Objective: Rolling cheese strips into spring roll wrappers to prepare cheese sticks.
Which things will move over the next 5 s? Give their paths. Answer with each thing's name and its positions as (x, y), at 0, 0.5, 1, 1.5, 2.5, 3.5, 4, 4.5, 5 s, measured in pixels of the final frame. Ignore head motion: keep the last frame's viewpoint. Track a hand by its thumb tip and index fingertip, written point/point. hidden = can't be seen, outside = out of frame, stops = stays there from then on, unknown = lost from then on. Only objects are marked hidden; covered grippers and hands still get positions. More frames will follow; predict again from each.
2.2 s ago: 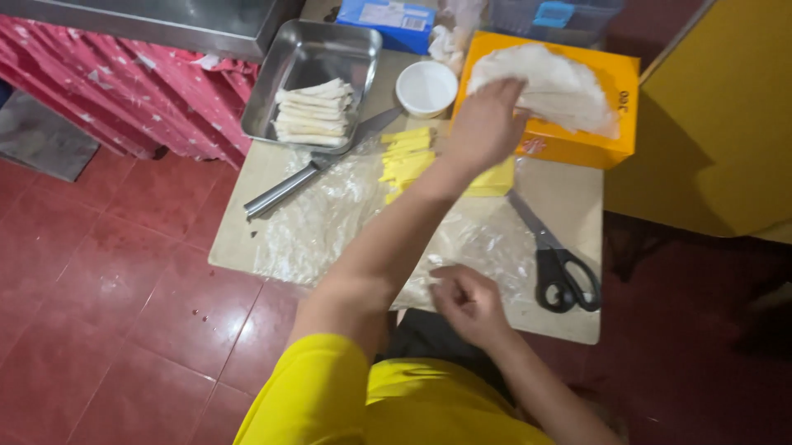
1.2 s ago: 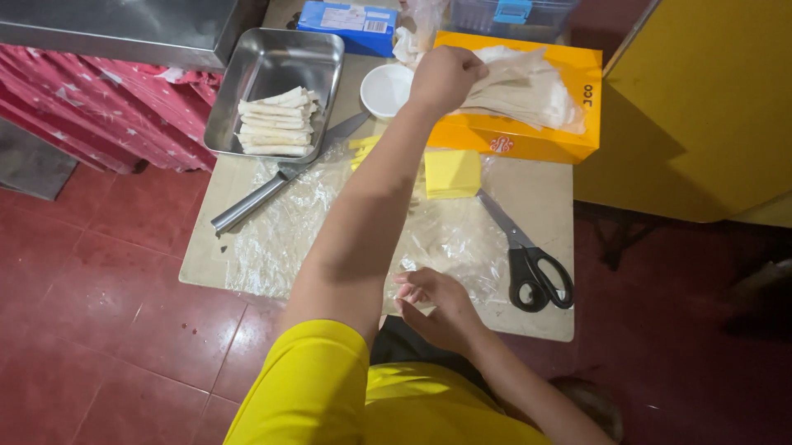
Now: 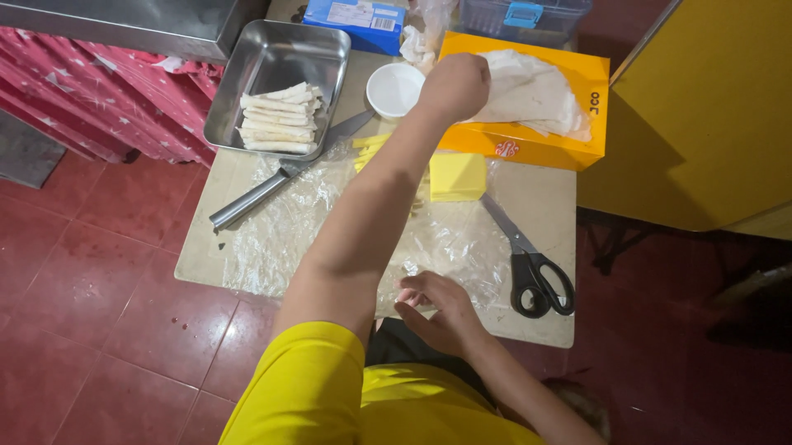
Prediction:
white spring roll wrapper: (515, 87) (518, 84) (508, 79) (466, 135) (385, 245) (378, 242) (385, 244) (383, 242) (380, 236)
yellow cheese strip: hidden hidden hidden (386, 212) (393, 207) (383, 257) (383, 257) (383, 257) (378, 248)
left hand: (480, 77)/(487, 85) (478, 90)/(488, 75) (485, 81)/(476, 4) unknown
right hand: (398, 304)/(398, 286) (400, 303)/(399, 288) (399, 305)/(398, 288) (411, 309)/(407, 297) (394, 286)/(399, 269) (411, 275)/(412, 261) (420, 273)/(426, 236) (423, 271)/(416, 247) (405, 261)/(401, 250)

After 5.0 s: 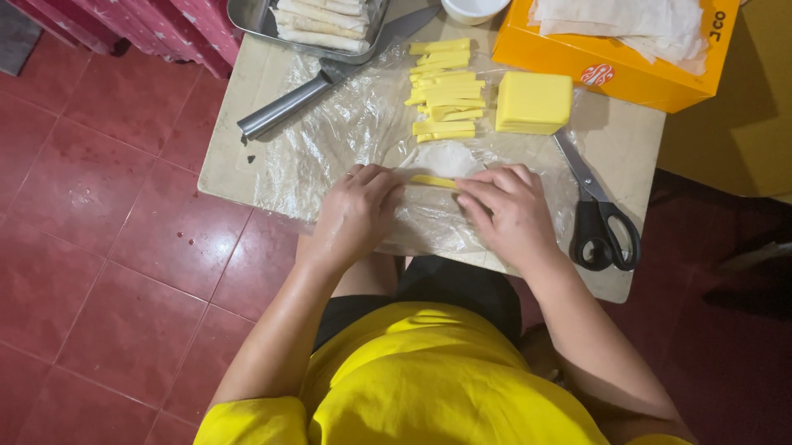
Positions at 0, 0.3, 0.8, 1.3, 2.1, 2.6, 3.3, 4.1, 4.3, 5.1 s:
yellow cheese strip: (434, 182) (431, 179) (437, 190) (437, 189) hidden hidden hidden (449, 186) (453, 185) (452, 197)
left hand: (399, 188)/(400, 186) (417, 194)/(417, 172) (418, 198)/(417, 188) (421, 189)/(405, 177) (420, 191)/(401, 178) (416, 186)/(404, 169) (417, 185)/(396, 170) (417, 195)/(430, 190) (413, 197)/(426, 189) (417, 209)/(427, 203)
right hand: (461, 200)/(458, 186) (460, 188)/(459, 180) (463, 194)/(459, 187) (457, 181)/(451, 175) (417, 217)/(422, 181) (417, 220)/(424, 181) (418, 219)/(423, 182) (475, 193)/(476, 173) (483, 190)/(498, 166) (480, 185)/(495, 169)

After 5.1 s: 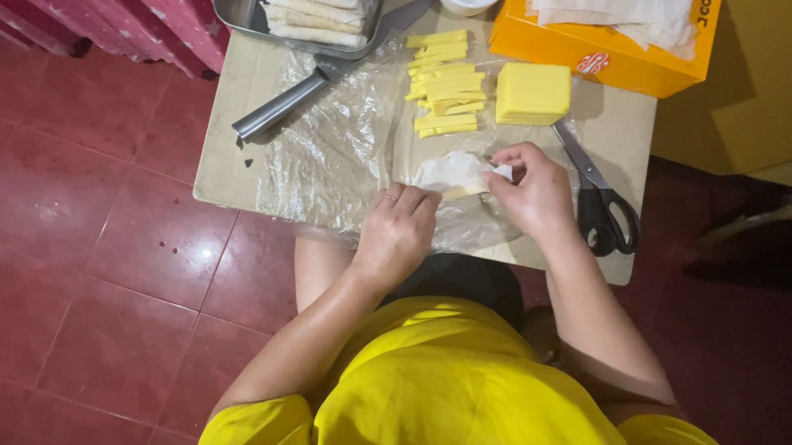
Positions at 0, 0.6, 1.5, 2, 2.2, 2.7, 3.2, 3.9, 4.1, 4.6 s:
white spring roll wrapper: (455, 176) (448, 178) (445, 175) (446, 173) (445, 171) (441, 173) (440, 179) (446, 183) (449, 201) (443, 196)
yellow cheese strip: (459, 192) (451, 196) (446, 186) (449, 183) (448, 179) (443, 182) hidden hidden hidden hidden
left hand: (427, 206)/(436, 199) (426, 204)/(434, 201) (417, 182)/(426, 190) (421, 192)/(434, 191) (421, 189)/(430, 187) (432, 189)/(415, 145) (440, 203)/(428, 194) (514, 25)/(486, 28) (461, 242)/(459, 173) (481, 221)/(463, 152)
right hand: (485, 178)/(498, 161) (473, 199)/(466, 193) (470, 180)/(461, 181) (466, 173)/(462, 173) (465, 172)/(460, 173) (468, 175)/(462, 175) (427, 229)/(444, 176) (432, 236)/(442, 185) stops

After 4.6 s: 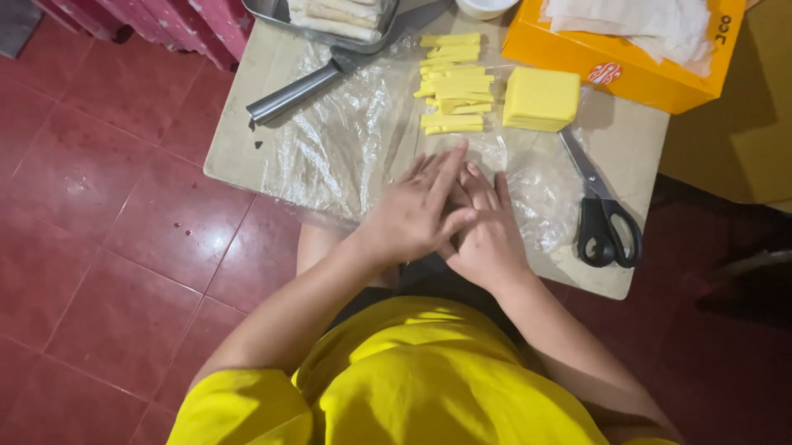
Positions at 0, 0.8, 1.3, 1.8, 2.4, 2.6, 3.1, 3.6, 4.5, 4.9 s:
white spring roll wrapper: (442, 189) (434, 182) (434, 178) (429, 174) (426, 168) (425, 165) (428, 165) (452, 170) (473, 149) (472, 150)
left hand: (476, 214)/(464, 144) (422, 190)/(416, 192) (417, 187)/(419, 188) (413, 185)/(409, 186) (417, 176)/(409, 179) (416, 175)/(409, 177) (410, 179)/(419, 171) (427, 173)/(426, 167) (452, 149)/(450, 145) (460, 77)/(463, 66)
right hand: (429, 232)/(446, 173) (454, 184)/(450, 183) (455, 181)/(450, 182) (450, 175)/(444, 173) (447, 171)/(441, 173) (446, 168)/(438, 170) (447, 166)/(436, 163) (466, 183)/(450, 166) (469, 155)/(468, 138) (473, 151)/(470, 149)

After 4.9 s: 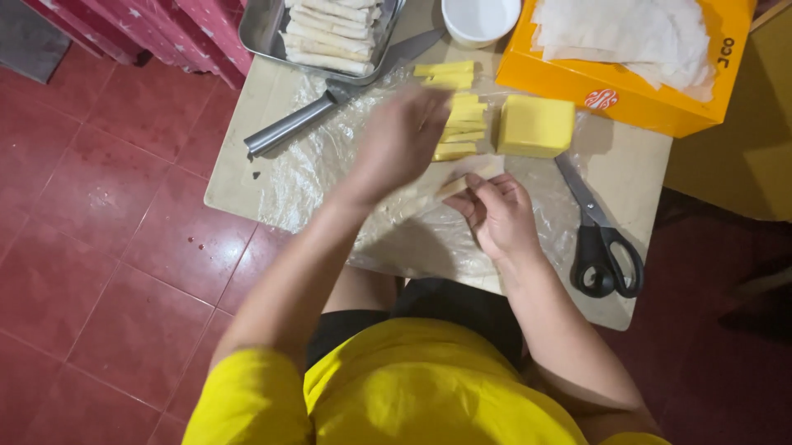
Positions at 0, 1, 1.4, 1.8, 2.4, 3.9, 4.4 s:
white spring roll wrapper: (470, 178) (481, 178) (488, 180) (483, 179) (475, 182) (407, 195) (405, 189)
left hand: (454, 111)/(458, 99) (455, 232)/(460, 180) (452, 196)/(441, 175) (452, 192)/(441, 198) (448, 188)/(438, 186) (380, 194)/(380, 201) (385, 189)/(384, 195)
right hand: (471, 178)/(468, 177) (485, 170)/(484, 154) (495, 170)/(495, 152) (482, 174)/(490, 155) (485, 174)/(482, 160) (431, 198)/(420, 190) (432, 190)/(423, 185)

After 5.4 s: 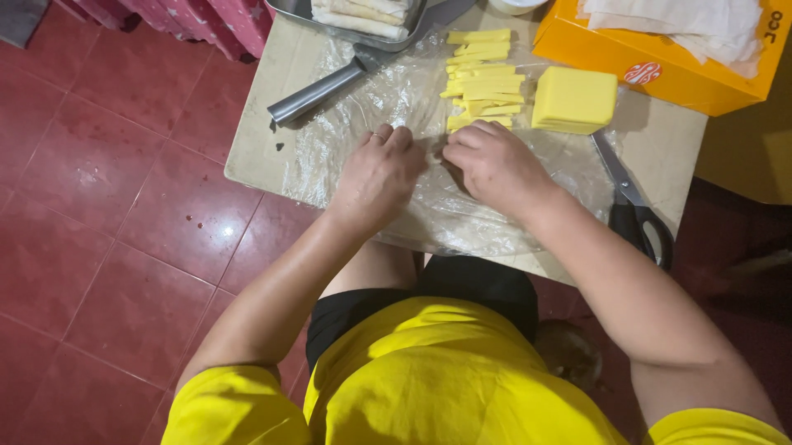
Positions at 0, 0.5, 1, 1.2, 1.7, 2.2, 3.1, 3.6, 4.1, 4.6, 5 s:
white spring roll wrapper: (434, 151) (434, 141) (432, 136) (437, 139) (442, 171) (462, 196) outside stops
white spring roll wrapper: (651, 15) (651, 15) (651, 15) (651, 15) (651, 15) (651, 15) (651, 15) (651, 15) outside outside (535, 116)
left hand: (421, 160)/(412, 165) (424, 153)/(418, 150) (419, 142)/(419, 144) (422, 146)/(428, 146) (422, 183)/(423, 176) (445, 191)/(441, 185) outside (542, 26)/outside (632, 17)/outside outside (461, 141)/(489, 120)
right hand: (457, 153)/(446, 159) (458, 149)/(447, 154) (451, 135)/(448, 146) (451, 141)/(447, 151) (461, 184)/(456, 180) (488, 190)/(476, 166) (500, 184)/(470, 165) (483, 193)/(462, 171) (470, 199)/(454, 183) (473, 195)/(459, 180) (579, 156)/(565, 154)

